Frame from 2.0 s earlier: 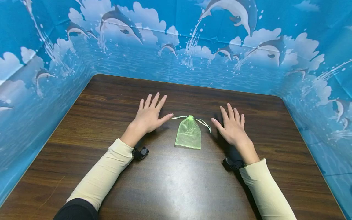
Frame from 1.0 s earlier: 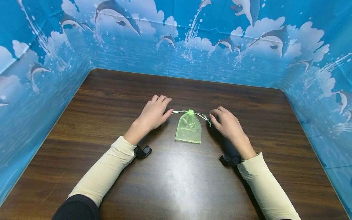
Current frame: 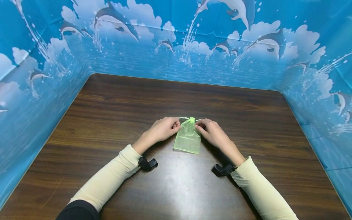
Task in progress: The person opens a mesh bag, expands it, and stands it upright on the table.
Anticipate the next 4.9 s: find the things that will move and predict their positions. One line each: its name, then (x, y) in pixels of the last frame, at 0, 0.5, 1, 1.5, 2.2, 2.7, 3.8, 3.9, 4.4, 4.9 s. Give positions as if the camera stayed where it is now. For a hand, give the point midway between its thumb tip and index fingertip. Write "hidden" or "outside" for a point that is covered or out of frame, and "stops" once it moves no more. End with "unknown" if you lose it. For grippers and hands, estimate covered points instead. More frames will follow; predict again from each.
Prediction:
left hand: (176, 128) (180, 123) (182, 122) (183, 123) (181, 119) (180, 118) (182, 120) (182, 121) (179, 118) (178, 117)
right hand: (191, 127) (190, 124) (189, 122) (191, 120) (194, 119) (195, 118) (192, 120) (192, 120) (194, 121) (196, 119)

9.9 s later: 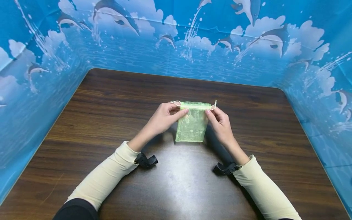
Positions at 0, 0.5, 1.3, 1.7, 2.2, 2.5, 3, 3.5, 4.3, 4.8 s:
green mesh drawstring bag: (193, 123) (193, 128) (196, 124) (198, 119) (197, 117) (195, 110) (196, 108) (196, 109) (196, 121) (194, 126)
left hand: (183, 113) (184, 114) (184, 118) (184, 123) (182, 123) (181, 118) (182, 121) (182, 123) (183, 111) (184, 113)

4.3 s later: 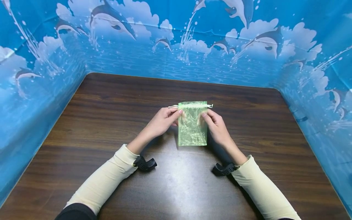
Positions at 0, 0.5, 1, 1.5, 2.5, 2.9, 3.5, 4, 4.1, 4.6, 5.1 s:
green mesh drawstring bag: (193, 123) (191, 128) (186, 127) (185, 133) (184, 152) (184, 154) stops
left hand: (180, 114) (180, 115) (179, 112) (185, 116) (179, 132) (177, 136) (177, 144) (176, 141) (176, 142) (173, 141) (177, 140)
right hand: (197, 117) (200, 113) (196, 112) (192, 119) (194, 139) (192, 146) (189, 143) stops

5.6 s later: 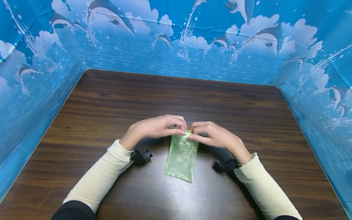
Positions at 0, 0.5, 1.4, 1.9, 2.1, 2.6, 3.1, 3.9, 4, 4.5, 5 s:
green mesh drawstring bag: (182, 156) (186, 149) (187, 149) (185, 146) (186, 146) (182, 150) (181, 154) (195, 149) (195, 149) (197, 153) (195, 123)
left hand: (180, 136) (175, 134) (175, 133) (175, 132) (174, 132) (180, 136) (182, 137) (179, 133) (180, 133) (178, 134) (176, 113)
right hand: (188, 141) (193, 136) (193, 137) (193, 136) (194, 136) (191, 139) (188, 139) (194, 136) (194, 136) (195, 136) (198, 106)

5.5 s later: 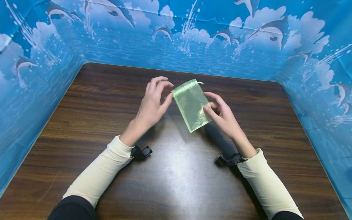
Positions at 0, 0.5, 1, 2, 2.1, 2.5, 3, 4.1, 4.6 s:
green mesh drawstring bag: (193, 105) (194, 116) (190, 123) (192, 123) (192, 123) (190, 122) (193, 114) (192, 114) (193, 118)
left hand: (172, 94) (191, 114) (190, 115) (188, 120) (187, 120) (184, 116) (181, 110) (182, 115) (183, 116)
right hand: (200, 101) (197, 102) (193, 110) (188, 122) (188, 122) (191, 122) (198, 117) (197, 108) (195, 112)

